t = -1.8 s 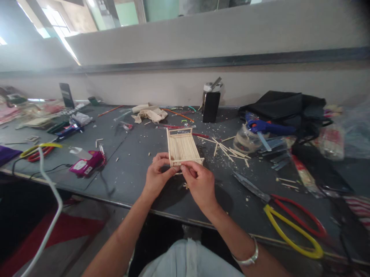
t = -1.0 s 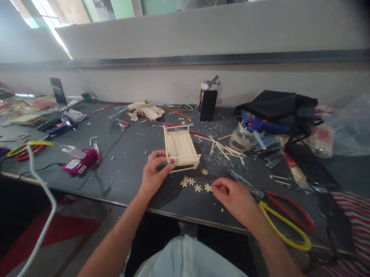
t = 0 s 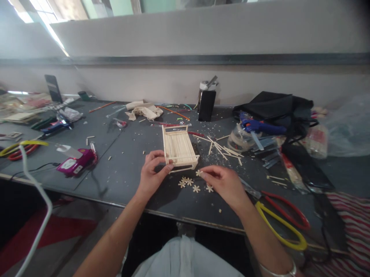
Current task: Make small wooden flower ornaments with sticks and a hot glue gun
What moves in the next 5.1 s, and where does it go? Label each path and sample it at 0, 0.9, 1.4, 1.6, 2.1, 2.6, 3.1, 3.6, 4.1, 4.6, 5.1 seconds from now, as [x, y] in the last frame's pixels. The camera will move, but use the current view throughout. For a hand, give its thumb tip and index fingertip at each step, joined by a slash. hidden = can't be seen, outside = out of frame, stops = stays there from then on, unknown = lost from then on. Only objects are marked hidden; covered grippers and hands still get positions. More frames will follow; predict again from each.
small wooden stick flower: [199, 172] [174, 162] [175, 162] [174, 162] [177, 162] hidden hidden hidden hidden hidden hidden
right hand: [201, 172]/[198, 172] [178, 163]/[175, 162] [177, 163]/[174, 163] [176, 163]/[173, 163] [182, 166]/[180, 165] [190, 172]/[187, 171] [189, 173]/[185, 172] stops

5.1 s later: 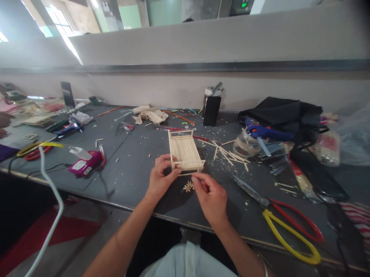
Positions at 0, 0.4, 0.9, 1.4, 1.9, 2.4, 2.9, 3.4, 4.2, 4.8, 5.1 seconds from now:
left hand: [180, 169]/[179, 169] [179, 169]/[178, 169] [178, 169]/[177, 169] [178, 169]/[178, 169] [183, 168]/[183, 167] [189, 168]/[188, 167] [192, 167]/[192, 167] [190, 169]/[190, 168] [191, 169]/[190, 168] [188, 169]/[187, 166] [178, 165]/[173, 158]
right hand: [194, 179]/[191, 178] [194, 178]/[191, 177] [194, 178]/[190, 177] [199, 172]/[196, 170] [206, 168]/[203, 164] [200, 168]/[199, 156] [194, 166]/[192, 163] [200, 165]/[199, 163] stops

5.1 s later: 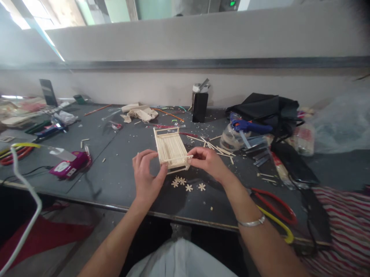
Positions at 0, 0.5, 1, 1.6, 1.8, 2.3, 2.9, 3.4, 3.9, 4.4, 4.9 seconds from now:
left hand: [164, 162]/[159, 155] [182, 162]/[186, 157] [179, 159]/[177, 164] [180, 158]/[178, 162] [179, 158]/[178, 163] [173, 163]/[177, 153] [163, 164]/[165, 157] [163, 165]/[153, 150] [161, 166]/[158, 161] [160, 165]/[161, 165] [161, 165]/[160, 164]

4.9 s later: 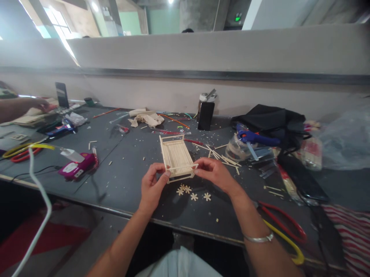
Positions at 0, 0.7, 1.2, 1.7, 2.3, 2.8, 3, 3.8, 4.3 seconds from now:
left hand: [168, 171]/[168, 170] [170, 173]/[169, 173] [163, 171]/[163, 166] [168, 145]/[168, 140] [168, 142]/[166, 141] stops
right hand: [193, 171]/[192, 169] [201, 162]/[195, 163] [196, 165]/[195, 165] [175, 138]/[174, 138] [167, 139]/[167, 138] stops

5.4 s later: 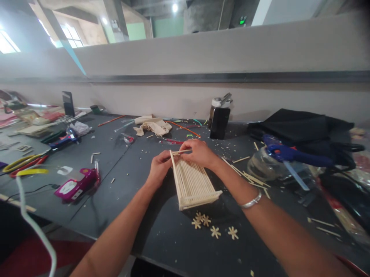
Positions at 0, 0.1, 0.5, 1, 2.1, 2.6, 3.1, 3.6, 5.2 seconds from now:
left hand: [179, 158]/[180, 157] [180, 158]/[180, 157] [180, 158]/[178, 154] [179, 157]/[176, 155] [179, 157]/[177, 156] [178, 157]/[177, 156] [178, 158]/[176, 156] [179, 159]/[177, 156] [156, 155]/[153, 160]

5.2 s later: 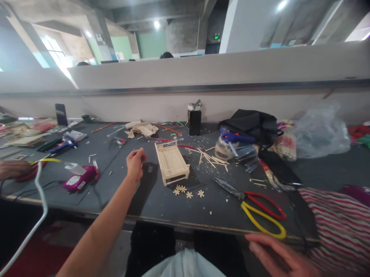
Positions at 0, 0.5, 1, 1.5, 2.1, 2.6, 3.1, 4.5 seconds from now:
small wooden stick flower: [201, 193] [201, 193] [198, 169] [170, 145] [167, 145] [165, 143] [166, 141] [166, 145]
left hand: [145, 148]/[143, 153] [138, 154]/[142, 160] [149, 142]/[148, 144] [158, 142]/[162, 143] [159, 139]/[164, 141] [164, 143]/[166, 137] [165, 142]/[166, 141] [154, 134]/[159, 140]

